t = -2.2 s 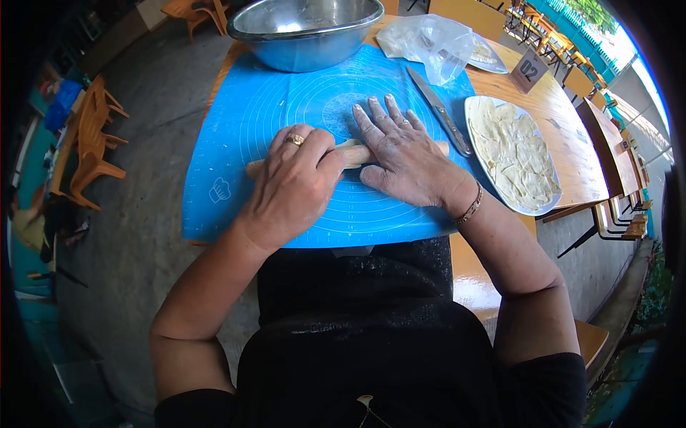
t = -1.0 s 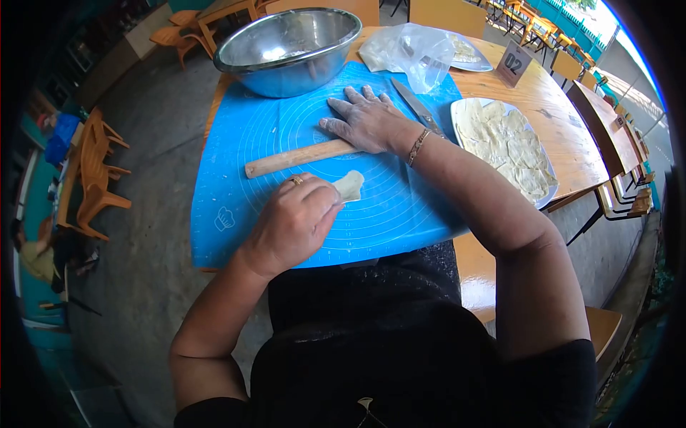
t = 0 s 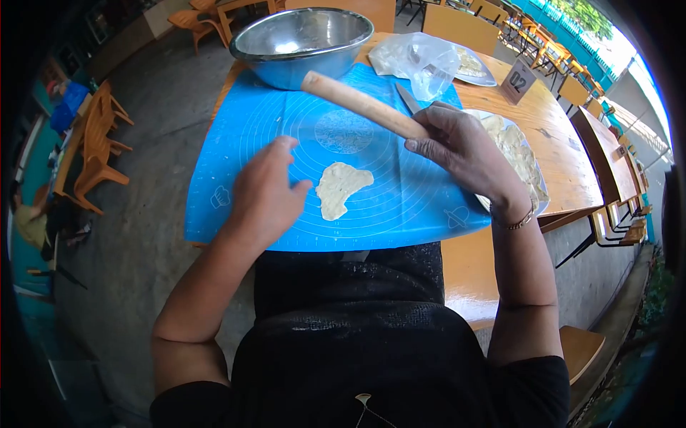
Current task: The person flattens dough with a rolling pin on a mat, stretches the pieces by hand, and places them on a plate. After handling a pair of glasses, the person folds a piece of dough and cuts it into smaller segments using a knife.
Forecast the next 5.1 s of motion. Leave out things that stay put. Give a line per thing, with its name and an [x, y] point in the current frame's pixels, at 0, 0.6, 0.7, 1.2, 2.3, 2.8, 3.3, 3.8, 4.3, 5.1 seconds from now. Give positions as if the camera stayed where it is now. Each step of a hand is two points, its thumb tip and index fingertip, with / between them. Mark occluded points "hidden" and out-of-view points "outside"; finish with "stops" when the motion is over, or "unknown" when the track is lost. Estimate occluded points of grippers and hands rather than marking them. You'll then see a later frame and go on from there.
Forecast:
wooden rolling pin: [399, 123] [350, 192] [349, 191] [337, 178] [327, 135] [313, 124] stops
flattened dough piece: [341, 188] [341, 188] [341, 188] [341, 188] [333, 184] [354, 170] [406, 156] [470, 162] [572, 158] [515, 194]
left hand: [298, 174]/[292, 144] [326, 242]/[297, 178] [329, 246]/[296, 180] [295, 185]/[263, 138] [303, 125]/[307, 118] [358, 141]/[365, 137] [403, 149]/[407, 146] [482, 138]/[478, 140] [416, 160]/[417, 150] [412, 167]/[416, 159]
right hand: [408, 143]/[415, 128] [351, 182]/[353, 138] [348, 176]/[353, 133] [312, 132]/[324, 104] [356, 168]/[365, 157] [370, 148]/[365, 150] [431, 145]/[414, 127] [491, 163]/[486, 155] [578, 149]/[574, 145] [522, 195]/[524, 186]

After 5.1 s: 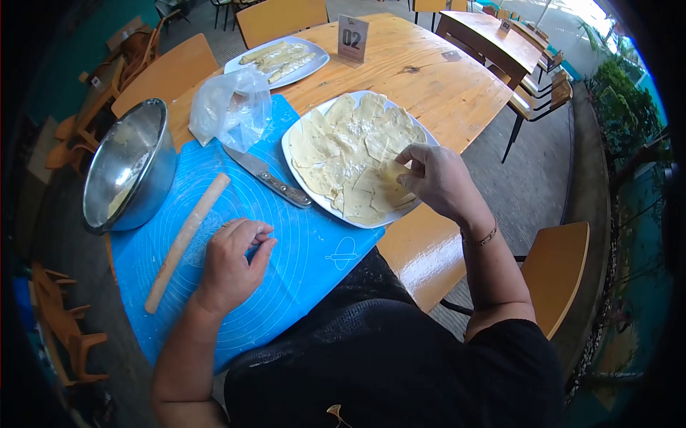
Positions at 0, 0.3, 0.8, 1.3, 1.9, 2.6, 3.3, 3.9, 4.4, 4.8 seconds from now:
wooden rolling pin: [184, 238] [184, 238] [184, 238] [193, 243] [250, 195] [236, 221] stops
flattened dough piece: [398, 178] [403, 181] [204, 287] [161, 320] [178, 276] [202, 281] [205, 278] [218, 274] stops
kitchen knife: [267, 177] [267, 177] [267, 177] [267, 177] [267, 177] [259, 170] [254, 272] [237, 289] [234, 285] [247, 288]
left hand: [269, 239]/[267, 231] [271, 241]/[268, 234] [204, 295]/[224, 230] [162, 321]/[160, 292] [177, 274]/[181, 252] [192, 286]/[186, 264] [212, 294]/[195, 242] [221, 291]/[215, 252] [219, 280]/[217, 251] [218, 279]/[216, 250]
right hand: [406, 176]/[404, 163] [412, 177]/[414, 165] [199, 252]/[202, 247] [197, 257]/[177, 241] [245, 207]/[243, 189] [265, 181]/[280, 176] [285, 295]/[262, 274] [283, 312]/[230, 292] [275, 311]/[225, 283] [297, 316]/[246, 286]

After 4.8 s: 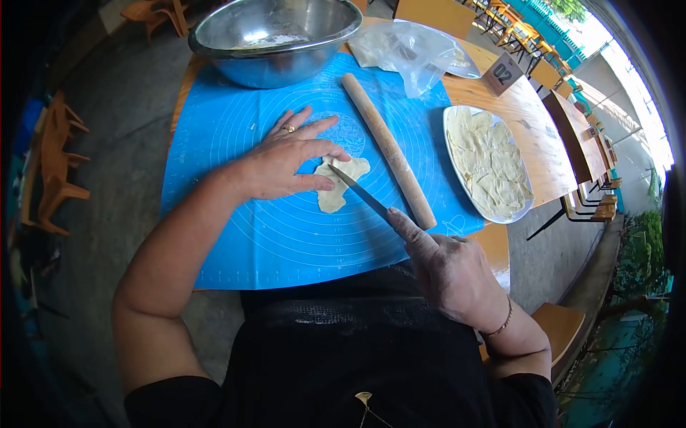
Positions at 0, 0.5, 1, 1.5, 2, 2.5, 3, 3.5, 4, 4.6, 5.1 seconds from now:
flattened dough piece: [339, 180] [341, 175] [353, 152] [377, 175] [518, 179] [509, 169] hidden hidden hidden hidden hidden
small cut dough piece: hidden hidden [333, 193] [333, 193] [333, 193] [333, 193] [325, 187] [326, 182] [510, 160] hidden hidden
kitchen knife: [379, 209] [457, 174] [405, 143] [407, 150] stops
left hand: [327, 186]/[341, 158] [342, 173]/[349, 152] [343, 159]/[341, 149] [363, 183]/[364, 154] [344, 158]/[343, 145] [299, 111]/[296, 105] [294, 111]/[289, 109] [293, 117]/[290, 112] [293, 119]/[290, 114] unknown
right hand: [419, 258]/[399, 204] [484, 224]/[473, 181] [422, 162]/[418, 129] [388, 165]/[380, 177] [519, 173]/[513, 167] [496, 154]/[495, 131] [337, 171]/[345, 164] [349, 175]/[351, 173] [538, 156]/[538, 150] unknown

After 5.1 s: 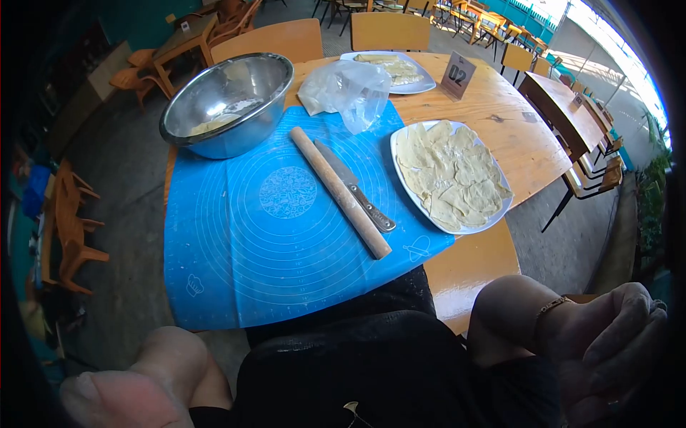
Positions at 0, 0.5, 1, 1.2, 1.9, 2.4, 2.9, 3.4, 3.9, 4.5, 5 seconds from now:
dark-framed eyeglasses: hidden [492, 204] [530, 135] [509, 132] [500, 133] [498, 127] stops
right hand: outside/[593, 404] [564, 259]/[568, 242] [533, 140]/[533, 141] [516, 145]/[518, 143] [506, 138]/[506, 133] [518, 126]/[519, 113] [352, 223]/[344, 205] [319, 199]/[295, 153] [49, 246]/[70, 172] [68, 281]/[82, 293] [128, 272]/[139, 253]

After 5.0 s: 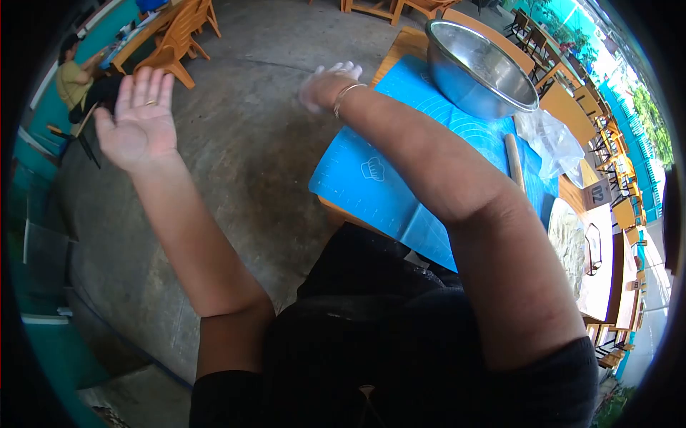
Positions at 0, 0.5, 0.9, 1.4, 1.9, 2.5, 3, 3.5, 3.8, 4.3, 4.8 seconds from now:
left hand: [107, 107]/[140, 70] [215, 98]/[270, 65] [254, 118]/[250, 89] [247, 120]/[271, 115] [222, 77]/[242, 82] [291, 37]/[301, 40] [285, 49]/[287, 64] [288, 42]/[289, 55] [258, 44]/[259, 55] [308, 63]/[300, 62] [300, 112]/[285, 111]
right hand: [280, 97]/[300, 94] [221, 123]/[232, 82] [236, 74]/[236, 98] [310, 27]/[326, 9] [263, 79]/[281, 58] [279, 70]/[288, 48] [358, 33]/[352, 49] [326, 18]/[323, 31] [399, 2]/[386, 25] [363, 25]/[357, 47] [397, 36]/[386, 55]

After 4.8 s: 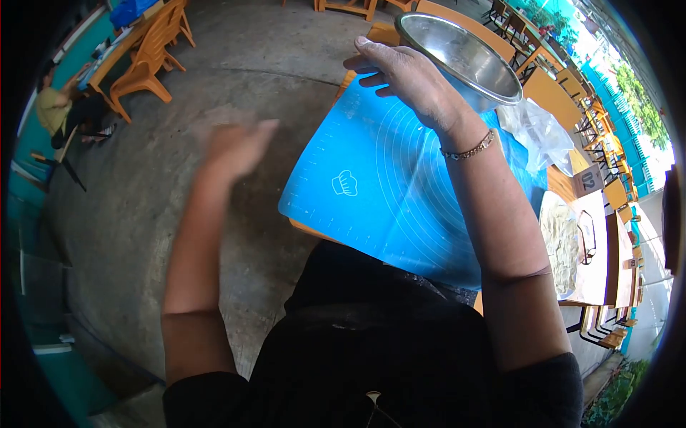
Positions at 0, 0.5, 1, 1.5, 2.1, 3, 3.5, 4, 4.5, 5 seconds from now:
left hand: [267, 126]/[254, 126] [179, 78]/[209, 75] [231, 79]/[265, 72] [232, 74]/[256, 63] [189, 89]/[215, 97] [198, 141]/[193, 137] [365, 195]/[348, 164] outside outside outside
right hand: [357, 37]/[351, 57] [238, 56]/[265, 57] [243, 61]/[237, 107] [264, 83]/[278, 71] [218, 21]/[229, 39] [415, 122]/[419, 92] [550, 245]/[550, 190] [527, 260]/[528, 232] [522, 232]/[521, 221] unknown

